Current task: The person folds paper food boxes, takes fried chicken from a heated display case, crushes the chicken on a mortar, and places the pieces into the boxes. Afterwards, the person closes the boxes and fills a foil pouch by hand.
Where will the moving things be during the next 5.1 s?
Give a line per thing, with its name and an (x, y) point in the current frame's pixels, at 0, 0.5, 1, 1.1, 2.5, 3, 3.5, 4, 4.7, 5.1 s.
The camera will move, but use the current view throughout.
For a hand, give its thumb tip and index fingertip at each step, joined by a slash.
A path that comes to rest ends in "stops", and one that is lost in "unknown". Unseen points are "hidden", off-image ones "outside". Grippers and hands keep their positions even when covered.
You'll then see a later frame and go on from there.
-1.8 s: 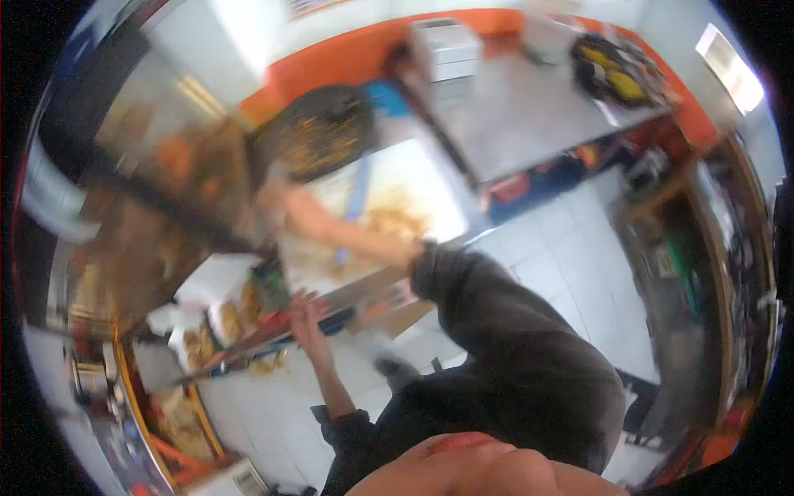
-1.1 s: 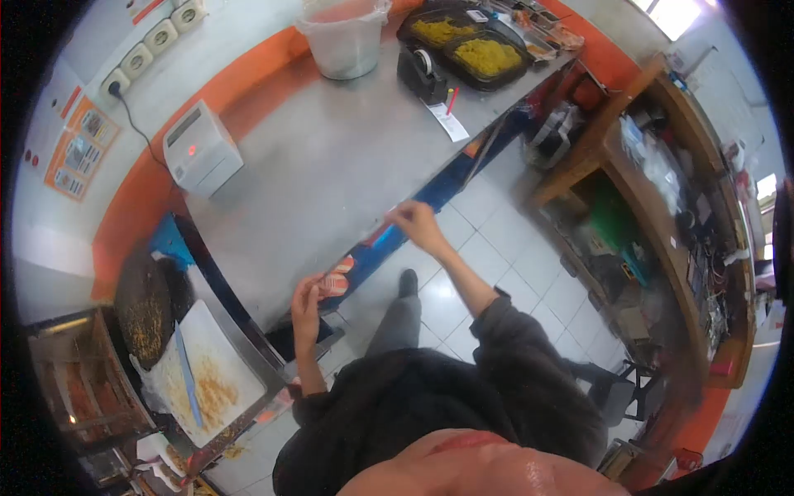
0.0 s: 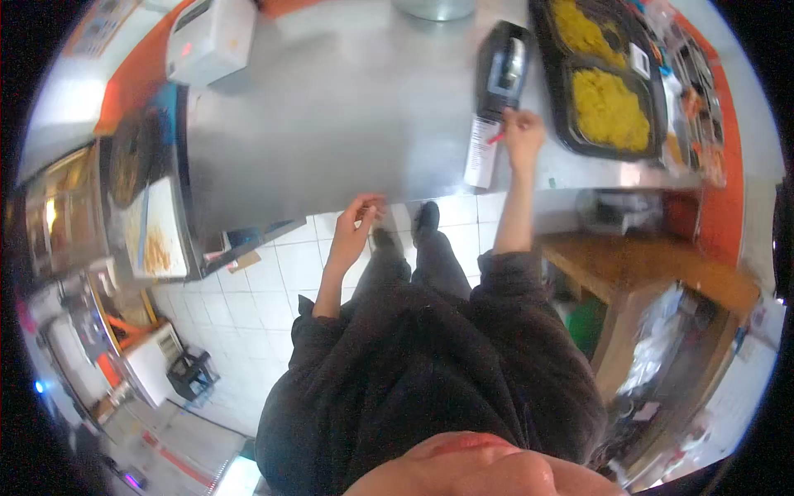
left hand: (374, 208)/(382, 200) (247, 361)/(243, 352) (172, 367)/(167, 361) (160, 360)/(157, 354) (106, 295)/(106, 294) (104, 287)/(106, 284) (101, 287)/(100, 281) (101, 286)/(102, 280) stops
right hand: (508, 109)/(511, 118) (526, 91)/(534, 99) (215, 268)/(218, 272) (189, 285)/(194, 283) (97, 283)/(93, 282) (102, 288)/(101, 287) (99, 287)/(100, 284) (103, 289)/(104, 284) stops

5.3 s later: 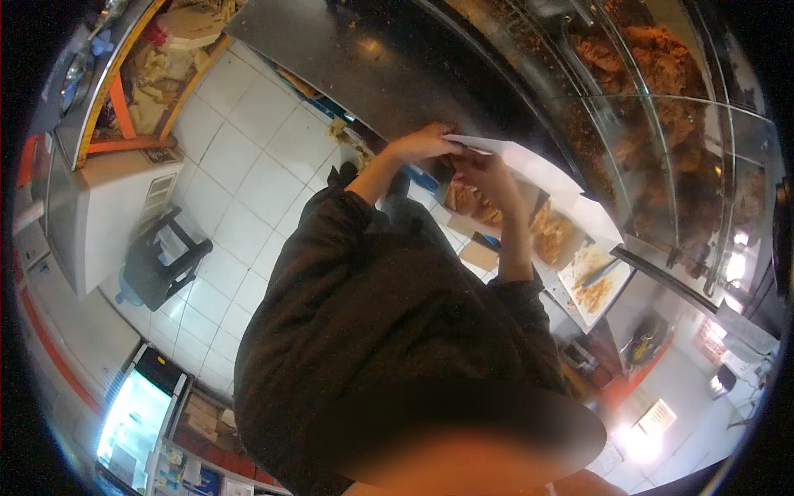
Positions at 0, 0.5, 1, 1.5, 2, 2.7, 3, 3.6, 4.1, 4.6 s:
silver foil pouch: hidden hidden hidden hidden (347, 135) (316, 110) (262, 213) (130, 156) (113, 66) hidden
paper food box with chicken: (496, 187) (497, 185) (498, 188) (497, 148) (497, 148) (497, 148) (497, 148) (497, 148) hidden hidden
left hand: (468, 152)/(463, 144) (467, 157)/(464, 133) (469, 157)/(462, 141) (406, 141)/(412, 138) (363, 151)/(356, 146) (374, 138)/(374, 136) (263, 177)/(283, 173) (122, 174)/(127, 165) (77, 103)/(68, 95) unknown
right hand: (459, 160)/(457, 153) (462, 168)/(475, 163) (454, 161)/(456, 156) (441, 138)/(448, 145) (338, 110)/(335, 104) (329, 100)/(334, 90) (275, 164)/(267, 166) (141, 120)/(157, 117) (114, 66)/(110, 69) unknown

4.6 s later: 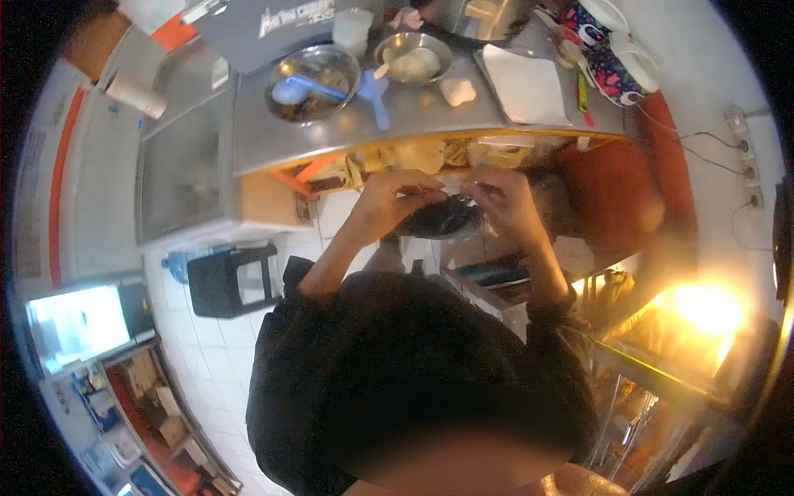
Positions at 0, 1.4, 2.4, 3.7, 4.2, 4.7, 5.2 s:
silver foil pouch: (443, 213) (587, 97) (597, 96) (601, 143) (610, 101) (608, 97) (610, 85)
left hand: (434, 203)/(438, 190) (587, 83)/(590, 79) (600, 86)/(599, 85) (616, 105)/(616, 103) (604, 59)/(599, 50) (588, 57)/(577, 38) (578, 72)/(580, 54)
right hand: (467, 197)/(467, 194) (606, 94)/(602, 80) (604, 75)/(605, 78) (607, 163)/(608, 162) (621, 105)/(618, 99) (623, 103)/(623, 102) (624, 88)/(621, 90)

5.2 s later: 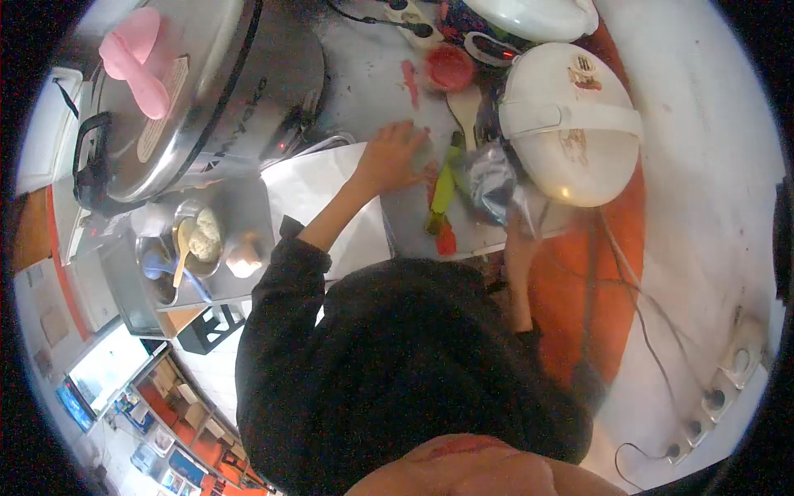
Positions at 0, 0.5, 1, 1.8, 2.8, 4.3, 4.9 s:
silver foil pouch: (494, 186) (476, 209) (476, 218) (471, 209) (465, 207) (465, 255) (438, 150)
small jar of green seasoning: (416, 154) (405, 170) (410, 173) (433, 205) (394, 146) (390, 183) (394, 162)
round translucent jar lid: (416, 150) (405, 164) (410, 165) (433, 191) (360, 116) stops
left hand: (418, 174)/(427, 131) (404, 185)/(420, 146) (404, 190)/(420, 148) (422, 226)/(451, 180) (379, 134)/(376, 96) (453, 255)/(460, 244) (404, 186)/(385, 133)
right hand: (510, 210)/(513, 201) (503, 225)/(507, 221) (499, 235)/(522, 231) (501, 231)/(515, 221) (394, 171)/(424, 124) (475, 237)/(456, 233) (460, 151)/(447, 144)

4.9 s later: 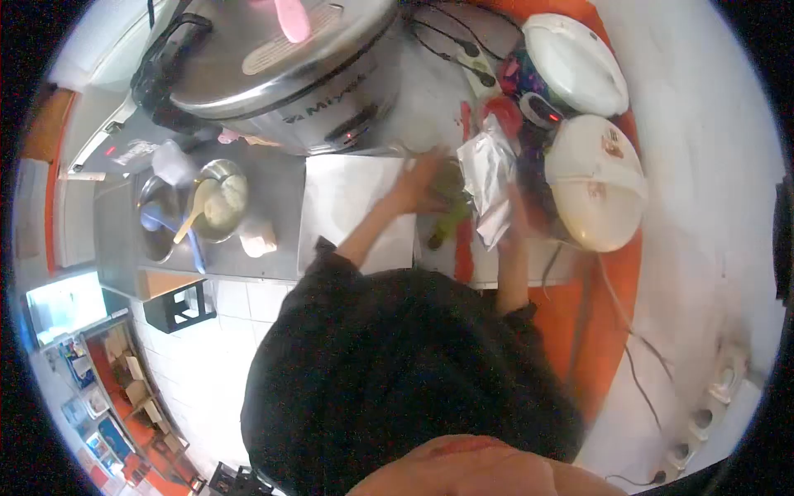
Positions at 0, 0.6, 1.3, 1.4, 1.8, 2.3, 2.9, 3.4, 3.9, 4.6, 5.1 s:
silver foil pouch: (489, 180) (471, 166) (479, 185) (481, 185) (485, 165) (476, 161) (465, 157) (461, 155) (466, 149) (475, 148) (477, 149)
small jar of green seasoning: (447, 181) (428, 183) (426, 172) (430, 174) (442, 176) stops
left hand: (448, 206)/(446, 154) (427, 190)/(412, 153) (434, 187)/(419, 146) (436, 192)/(423, 151) (443, 202)/(427, 156) (433, 146)/(437, 128) (427, 138)/(431, 139) (421, 138)/(427, 146) (418, 136)/(424, 142) (427, 137)/(432, 141) (428, 133)/(434, 143)
right hand: (511, 183)/(497, 177) (483, 170)/(496, 161) (475, 188)/(480, 196) (479, 186)/(493, 195) (471, 186)/(508, 175) (470, 188)/(493, 169) (468, 185)/(484, 161) (472, 191)/(490, 176) (479, 191)/(493, 176) stops

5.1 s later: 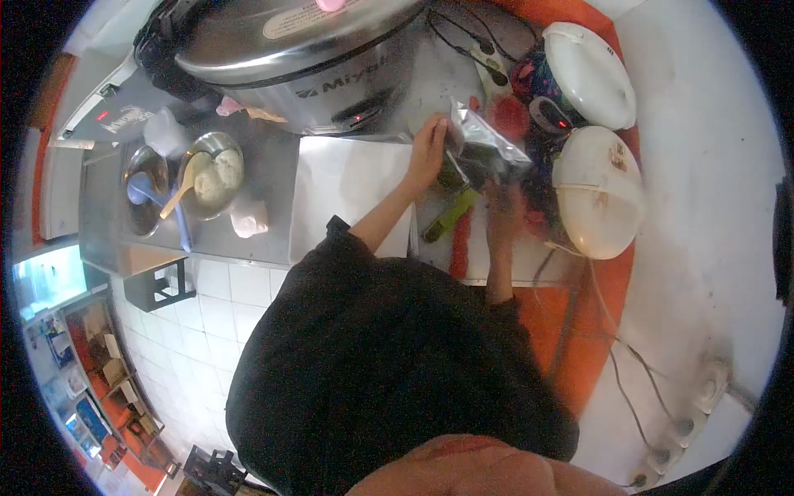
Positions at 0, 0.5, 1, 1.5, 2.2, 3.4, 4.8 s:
silver foil pouch: (488, 146) (480, 147) (482, 149) (486, 153) (495, 152) (501, 153) (492, 224)
left hand: (444, 125)/(447, 135) (445, 124)/(448, 134) (447, 120)/(448, 126) (441, 124)/(444, 134) (446, 143)/(448, 135) (446, 142)/(447, 135) (314, 187)/(332, 192)
right hand: (489, 190)/(503, 178) (489, 190)/(501, 178) (490, 185)/(504, 181) (491, 188)/(503, 183) (496, 184)/(507, 174) (495, 184)/(507, 178) (469, 243)/(462, 235)

